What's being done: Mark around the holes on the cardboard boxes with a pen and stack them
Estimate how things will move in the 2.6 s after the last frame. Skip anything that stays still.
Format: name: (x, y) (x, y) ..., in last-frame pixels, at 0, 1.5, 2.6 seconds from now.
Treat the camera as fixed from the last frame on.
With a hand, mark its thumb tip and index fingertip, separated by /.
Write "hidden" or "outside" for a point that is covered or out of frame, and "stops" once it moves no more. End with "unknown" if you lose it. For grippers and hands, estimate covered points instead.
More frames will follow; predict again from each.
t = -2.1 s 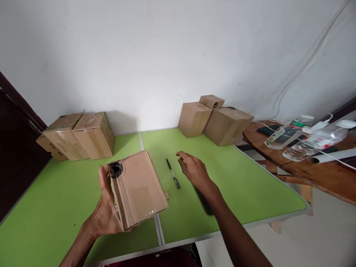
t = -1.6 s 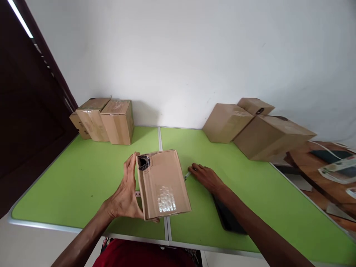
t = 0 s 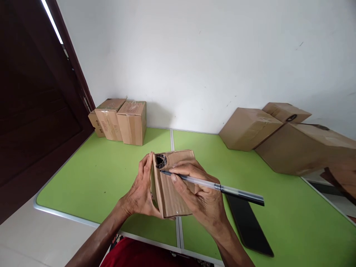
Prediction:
black and clear pen: (212, 186) (242, 181) (206, 184)
left hand: (171, 219)/(151, 155) (173, 220)/(152, 157) (167, 210)/(146, 153)
right hand: (173, 174)/(169, 175) (195, 160)/(193, 158) (221, 194)/(225, 194)

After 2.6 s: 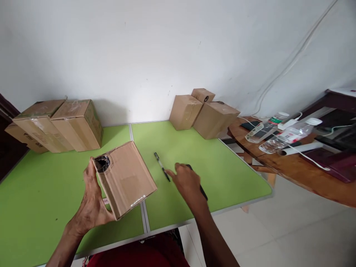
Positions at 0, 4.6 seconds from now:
small cardboard box with a corner hole: (125, 179) (82, 185)
left hand: (128, 207)/(89, 160) outside/(24, 194)

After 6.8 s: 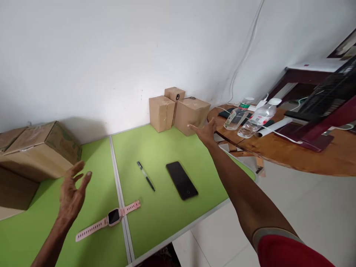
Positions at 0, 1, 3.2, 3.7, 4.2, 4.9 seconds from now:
large taped cardboard box with a torn corner: (192, 116) (195, 139) hidden (98, 178) (105, 176) (118, 192)
left hand: (94, 170)/(84, 163) (155, 163)/(146, 141) unknown
right hand: (185, 120)/(210, 115) (210, 134)/(203, 138) unknown

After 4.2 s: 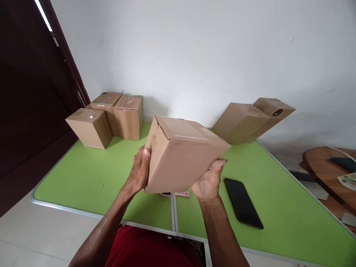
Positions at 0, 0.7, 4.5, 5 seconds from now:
large taped cardboard box with a torn corner: (182, 154) (184, 174) (192, 166) (188, 179)
right hand: (223, 154)/(195, 138) (221, 145)/(197, 147) unknown

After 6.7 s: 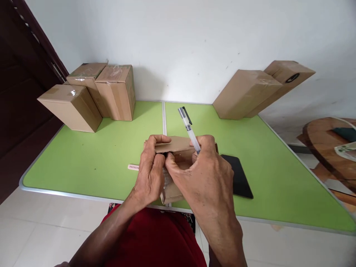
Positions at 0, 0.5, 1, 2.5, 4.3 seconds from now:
black and clear pen: (189, 129) (195, 134) (239, 148) (253, 170) hidden
left hand: (159, 151)/(169, 144) (184, 195)/(155, 138) (177, 186)/(160, 135) (173, 173)/(161, 135) (158, 181)/(150, 139)
right hand: (172, 155)/(190, 147) (174, 152)/(192, 148) (219, 134)/(202, 146) (193, 155)/(190, 161) unknown

